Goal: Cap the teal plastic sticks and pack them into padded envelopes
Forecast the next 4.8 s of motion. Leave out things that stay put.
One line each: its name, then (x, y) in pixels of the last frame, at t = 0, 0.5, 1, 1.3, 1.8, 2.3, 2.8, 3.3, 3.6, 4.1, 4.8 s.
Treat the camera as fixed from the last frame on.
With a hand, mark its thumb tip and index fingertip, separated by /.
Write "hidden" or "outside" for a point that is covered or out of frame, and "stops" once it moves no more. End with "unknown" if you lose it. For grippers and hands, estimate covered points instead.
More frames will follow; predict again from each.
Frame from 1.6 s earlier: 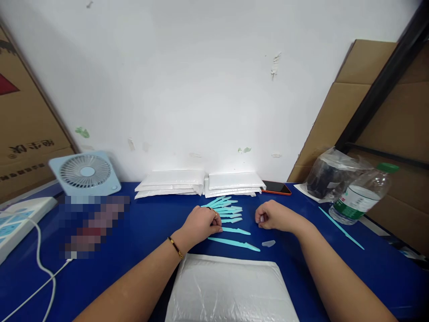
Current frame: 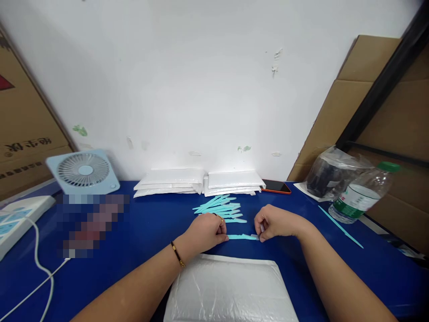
white padded envelope: (229, 293) (229, 293) (229, 293) (229, 293) (229, 293) (229, 293) (229, 293) (229, 293) (229, 293) (229, 293) (216, 242)
bunch of teal plastic sticks: (221, 208) (224, 211) (233, 218) (236, 225) (240, 222) (257, 216) (245, 232) (259, 232) (285, 262) outside hidden
teal plastic stick: (238, 237) (234, 230) hidden hidden hidden hidden hidden hidden hidden hidden hidden
clear plastic cap: (255, 237) (243, 228) hidden hidden hidden hidden hidden hidden hidden hidden hidden
left hand: (228, 239)/(224, 238) (228, 230)/(217, 203) (220, 225)/(225, 212) (227, 237)/(226, 212) (236, 222)/(234, 214) (256, 208)/(249, 211) (249, 214)/(248, 216) (246, 218)/(249, 197) (258, 236)/(245, 235) outside/(276, 247) (208, 216)/(228, 221)
right hand: (262, 241)/(260, 237) (247, 229)/(248, 230) (243, 232)/(229, 205) (241, 231)/(229, 213) (240, 217)/(235, 211) (233, 170)/(234, 155) (231, 199)/(225, 202) (262, 228)/(258, 217) (269, 240)/(267, 227) outside/(317, 316) outside

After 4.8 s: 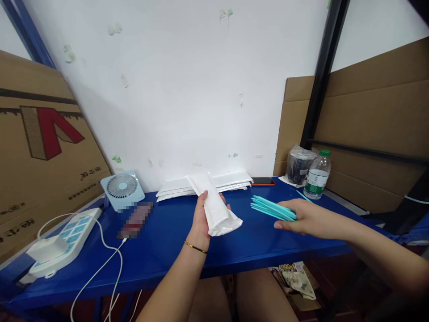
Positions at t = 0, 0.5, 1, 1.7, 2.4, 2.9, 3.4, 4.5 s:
white padded envelope: (214, 206) (215, 205) (217, 194) (214, 200) (229, 177) (235, 175) stops
white padded envelope: (176, 185) (176, 185) (176, 185) (176, 185) (176, 185) (179, 181) (212, 181) (222, 188)
bunch of teal plastic sticks: (273, 209) (247, 212) (223, 198) hidden hidden hidden hidden hidden
left hand: (208, 191)/(220, 194) (210, 195)/(220, 196) (208, 192)/(216, 183) (212, 198)/(214, 191) unknown
right hand: (276, 225)/(284, 224) (263, 212)/(260, 212) (221, 196)/(218, 185) (226, 201)/(216, 196) (241, 168)/(245, 163) (199, 177)/(196, 178) (214, 158)/(211, 161) (240, 198)/(236, 199)

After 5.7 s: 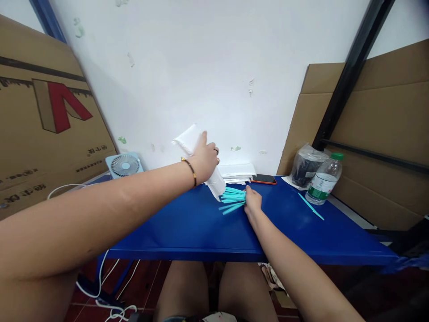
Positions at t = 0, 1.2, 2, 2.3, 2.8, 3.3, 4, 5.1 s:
white padded envelope: (200, 161) (178, 191) stops
bunch of teal plastic sticks: (233, 199) (225, 205) stops
teal plastic stick: hidden (226, 196) (226, 193) (225, 193) (223, 188) stops
teal plastic stick: hidden hidden (226, 202) (226, 202) (226, 202) (226, 197) (226, 192) (226, 192)
left hand: (211, 168)/(214, 168) (202, 192)/(203, 188) (222, 195)/(221, 195) (221, 195)/(220, 195) (219, 193)/(218, 193) (217, 196)/(217, 198) (216, 191)/(216, 193) (224, 200)/(220, 200)
right hand: (246, 184)/(241, 191) (240, 193)/(238, 192) (235, 195)/(236, 193) (236, 195)/(237, 194) (240, 192)/(241, 193) (242, 196)/(243, 196) (246, 191)/(248, 192) (235, 202)/(235, 200)

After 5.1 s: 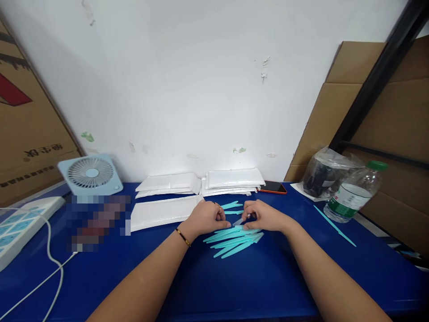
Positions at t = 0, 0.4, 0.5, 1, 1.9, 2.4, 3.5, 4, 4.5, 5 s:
left hand: (231, 225)/(223, 222) (226, 218)/(220, 221) (225, 214)/(221, 214) (228, 225)/(223, 224) (230, 224)/(223, 226) (232, 234)/(226, 232) (228, 235)/(222, 230) (226, 230)/(223, 230) (236, 235)/(228, 223) (230, 230)/(223, 228)
right hand: (245, 228)/(244, 223) (249, 218)/(251, 217) (253, 213)/(253, 212) (250, 225)/(253, 224) (258, 223)/(260, 220) (255, 231)/(255, 229) (246, 220)/(247, 220) (250, 223)/(250, 222) (255, 215)/(255, 213) (257, 227)/(261, 225)

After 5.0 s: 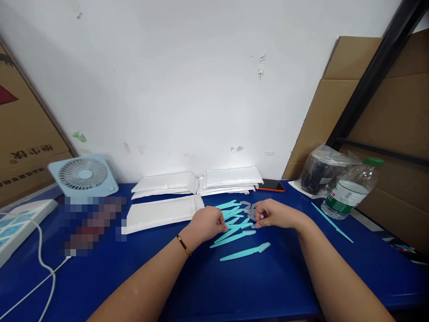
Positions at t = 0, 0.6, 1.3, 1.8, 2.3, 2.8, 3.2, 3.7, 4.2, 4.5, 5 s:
bunch of teal plastic sticks: (233, 227) (233, 227) (233, 227) (236, 223) (231, 236) stops
teal plastic stick: (244, 253) (244, 253) (242, 237) (243, 242) hidden hidden hidden hidden hidden hidden hidden
teal plastic stick: hidden hidden hidden hidden (230, 217) (224, 214) (222, 214) (221, 210) stops
left hand: (228, 230)/(222, 228) (228, 229)/(224, 229) (236, 243)/(228, 238) (242, 239)/(233, 213) (222, 216)/(226, 217) (219, 214)/(223, 212) (223, 215)/(225, 207) (220, 219)/(218, 220) stops
right hand: (256, 227)/(259, 224) (258, 225)/(260, 221) (265, 234)/(263, 228) (261, 205)/(263, 208) (247, 204)/(244, 205) (241, 211)/(239, 211) (240, 209)/(237, 209) (255, 215)/(252, 215) (252, 215)/(249, 214) (251, 215)/(249, 216) (246, 215)/(243, 216)

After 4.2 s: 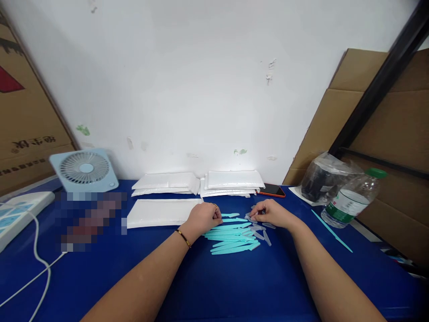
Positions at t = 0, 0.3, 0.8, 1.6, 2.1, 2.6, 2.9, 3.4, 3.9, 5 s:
left hand: (221, 222)/(218, 221) (221, 222)/(218, 222) (223, 221)/(220, 221) (219, 220)/(221, 221) (221, 217)/(220, 219) (221, 223)/(219, 223) (221, 222)/(220, 222) (221, 218)/(219, 220) (225, 216)/(223, 213) (224, 219)/(223, 222)
right hand: (253, 219)/(249, 218) (252, 218)/(249, 219) (247, 218)/(244, 220) (254, 218)/(252, 219) (244, 217)/(242, 218) (257, 221)/(256, 223) (260, 223)/(257, 220) (255, 213)/(252, 214) (245, 213)/(244, 213) (257, 218)/(254, 218)

